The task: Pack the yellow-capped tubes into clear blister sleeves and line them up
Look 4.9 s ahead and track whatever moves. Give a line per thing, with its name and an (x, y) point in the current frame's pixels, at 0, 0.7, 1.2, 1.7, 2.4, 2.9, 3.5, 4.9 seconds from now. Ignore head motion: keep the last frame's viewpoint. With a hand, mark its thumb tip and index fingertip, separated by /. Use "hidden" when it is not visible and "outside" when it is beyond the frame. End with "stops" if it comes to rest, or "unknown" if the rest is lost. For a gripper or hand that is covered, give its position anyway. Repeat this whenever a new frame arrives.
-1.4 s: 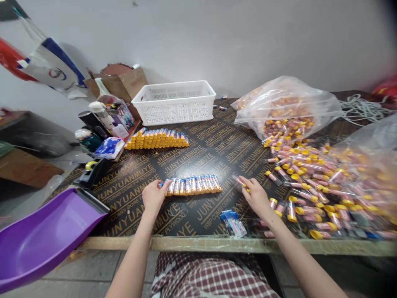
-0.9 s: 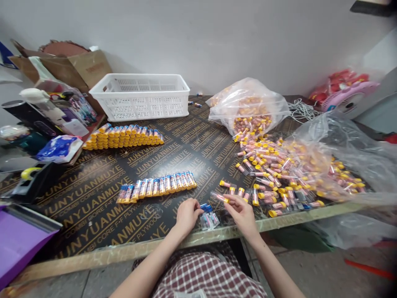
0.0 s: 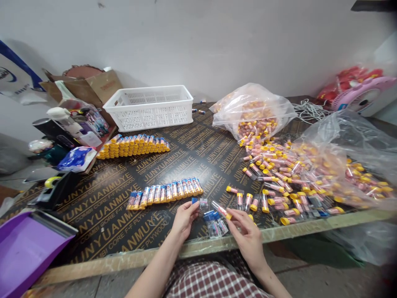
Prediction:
yellow-capped pink tube: (221, 210) (209, 217) (210, 225) (214, 226) (205, 221) (140, 199) hidden hidden
yellow-capped pink tube: (233, 190) (233, 190) (233, 190) (233, 190) (233, 190) (230, 194) (235, 191) (219, 212)
clear sleeve with blue top: (200, 203) (199, 207) (207, 214) (212, 218) (203, 214) (139, 195) hidden hidden
clear sleeve with blue top: hidden hidden hidden hidden hidden hidden (212, 217) (200, 205)
left hand: (201, 203)/(199, 204) (203, 205)/(203, 205) (210, 211)/(211, 213) (216, 220)/(218, 218) (206, 213)/(206, 216) (142, 194)/(134, 200) (209, 219)/(206, 219) (197, 199)/(196, 204)
right hand: (229, 221)/(226, 212) (220, 226)/(213, 215) (220, 233)/(215, 204) (219, 234)/(215, 201) (214, 226)/(217, 193) (231, 196)/(229, 191) (233, 194)/(232, 180) (227, 224)/(224, 216)

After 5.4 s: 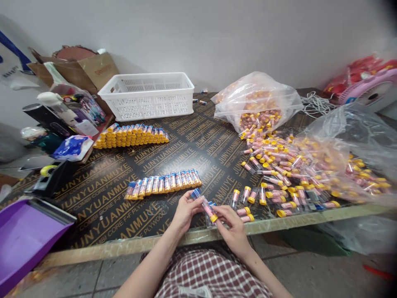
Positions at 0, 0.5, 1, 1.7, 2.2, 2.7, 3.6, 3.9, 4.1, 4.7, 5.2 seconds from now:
yellow-capped pink tube: (210, 212) (212, 219) (212, 220) (201, 212) (130, 192) hidden hidden hidden hidden hidden hidden
yellow-capped pink tube: (235, 198) (235, 198) (235, 198) (235, 198) (235, 196) (235, 195) (220, 197) (213, 200) (210, 202) (206, 215) (210, 221)
clear sleeve with blue top: (200, 199) (210, 212) (209, 211) (199, 205) (132, 187) hidden hidden hidden hidden hidden hidden
clear sleeve with blue top: hidden hidden hidden hidden hidden (209, 209) (199, 198) (193, 195) (193, 194) (203, 206) (207, 212)
left hand: (205, 200)/(202, 197) (216, 212)/(217, 212) (215, 211)/(216, 213) (201, 202)/(200, 206) (134, 182)/(127, 192) (208, 209)/(208, 208) (201, 201)/(193, 196) (191, 192)/(190, 195) (189, 190)/(189, 195) (207, 207)/(208, 205) (212, 214)/(213, 210)
right hand: (218, 219)/(211, 208) (219, 228)/(213, 197) (217, 228)/(214, 196) (205, 219)/(208, 189) (222, 203)/(225, 185) (234, 194)/(235, 188) (225, 203)/(223, 197) (221, 209)/(217, 201) (218, 211)/(213, 203) (214, 222)/(210, 193) (215, 231)/(207, 199)

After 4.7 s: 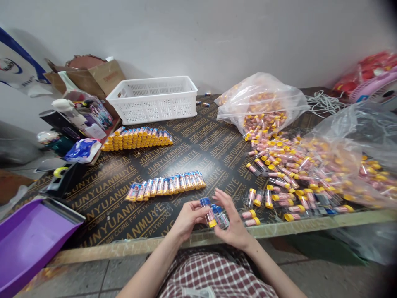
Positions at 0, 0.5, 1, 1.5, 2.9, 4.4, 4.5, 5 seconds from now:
yellow-capped pink tube: (210, 217) (214, 224) (212, 220) (211, 218) (215, 218) (216, 216) (216, 216) (192, 181)
clear sleeve with blue top: (207, 208) (212, 214) (209, 211) (209, 210) (213, 211) (213, 210) (213, 210) (190, 177)
left hand: (211, 209)/(213, 207) (216, 216)/(217, 212) (216, 210)/(214, 212) (214, 207)/(210, 213) (216, 208)/(216, 207) (215, 209)/(212, 209) (215, 209)/(212, 209) (197, 178)/(188, 170)
right hand: (219, 224)/(214, 195) (219, 233)/(211, 201) (216, 232)/(209, 196) (214, 228)/(212, 194) (220, 229)/(218, 192) (219, 227)/(220, 193) (218, 227)/(220, 193) (211, 188)/(216, 171)

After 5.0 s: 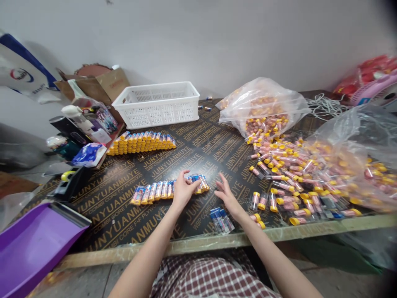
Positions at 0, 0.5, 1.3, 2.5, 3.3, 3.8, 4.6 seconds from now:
yellow-capped pink tube: (255, 200) (255, 197) (254, 193) (216, 215) (221, 224) (221, 224) (197, 185)
clear sleeve with blue top: hidden hidden (215, 209) (206, 203) (218, 216) (219, 217) (196, 180)
left hand: (202, 181)/(192, 174) (208, 188)/(204, 190) (213, 210)/(206, 211) (209, 201)/(208, 199) (225, 218)/(222, 213) (224, 218)/(222, 215) (202, 177)/(191, 170)
right hand: (216, 192)/(220, 175) (234, 185)/(235, 174) (249, 195)/(247, 183) (226, 222)/(217, 207) (226, 234)/(223, 200) (227, 234)/(223, 201) (232, 210)/(236, 189)

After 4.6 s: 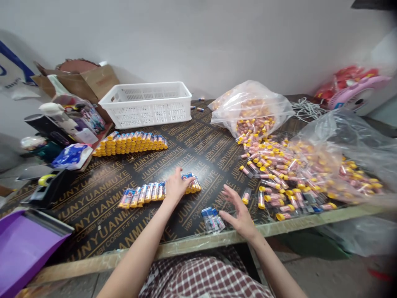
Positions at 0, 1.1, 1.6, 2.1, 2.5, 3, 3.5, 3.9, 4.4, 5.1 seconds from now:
yellow-capped pink tube: (246, 198) (221, 205) (214, 207) (210, 211) (205, 211) (211, 220) (212, 222) (210, 222) (184, 185) (187, 184)
clear sleeve with blue top: hidden (205, 208) (197, 201) (195, 202) (197, 205) (208, 212) (209, 214) (207, 213) (183, 181) (186, 181)
left hand: (194, 177)/(183, 170) (203, 206)/(198, 206) (192, 197)/(191, 202) (190, 195)/(190, 202) (190, 196)/(191, 201) (211, 211)/(210, 214) (214, 213)/(213, 216) (211, 212)/(209, 216) (186, 178)/(178, 173) (205, 212)/(205, 214)
right hand: (222, 209)/(226, 187) (226, 210)/(226, 198) (219, 213)/(220, 199) (215, 218)/(215, 207) (213, 219)/(207, 210) (216, 227)/(212, 197) (216, 232)/(213, 199) (214, 231)/(213, 197) (229, 213)/(232, 190) (241, 214)/(240, 216)

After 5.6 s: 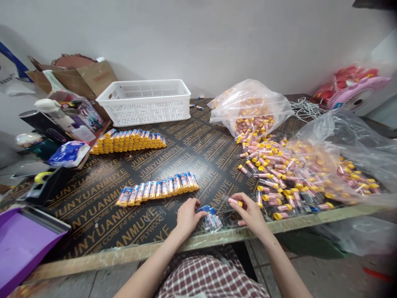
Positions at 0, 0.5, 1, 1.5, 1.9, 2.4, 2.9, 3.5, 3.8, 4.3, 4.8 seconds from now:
yellow-capped pink tube: (236, 202) (224, 204) (215, 203) (207, 210) (203, 214) (208, 222) (207, 222) (173, 186) stops
yellow-capped pink tube: (243, 223) (243, 223) (243, 223) (243, 223) (243, 223) (243, 223) (243, 223) (243, 223) (243, 223) (243, 220) (226, 207)
clear sleeve with blue top: (207, 212) (206, 212) (195, 202) (193, 201) (195, 203) (206, 213) (205, 213) (172, 181) stops
left hand: (204, 212)/(201, 209) (201, 212)/(200, 213) (197, 205)/(192, 200) (188, 196)/(188, 200) (200, 204)/(198, 199) (210, 215)/(211, 217) (209, 215)/(209, 218) (179, 179)/(169, 172) (195, 192)/(193, 192) (201, 207)/(198, 204) (195, 211)/(193, 213)
right hand: (232, 203)/(231, 200) (225, 205)/(224, 201) (220, 213)/(218, 205) (214, 221)/(209, 212) (212, 220)/(206, 207) (213, 232)/(209, 200) (211, 231)/(209, 199) (217, 214)/(225, 187) (232, 211)/(229, 198) (243, 219)/(244, 221) (227, 209)/(227, 206)

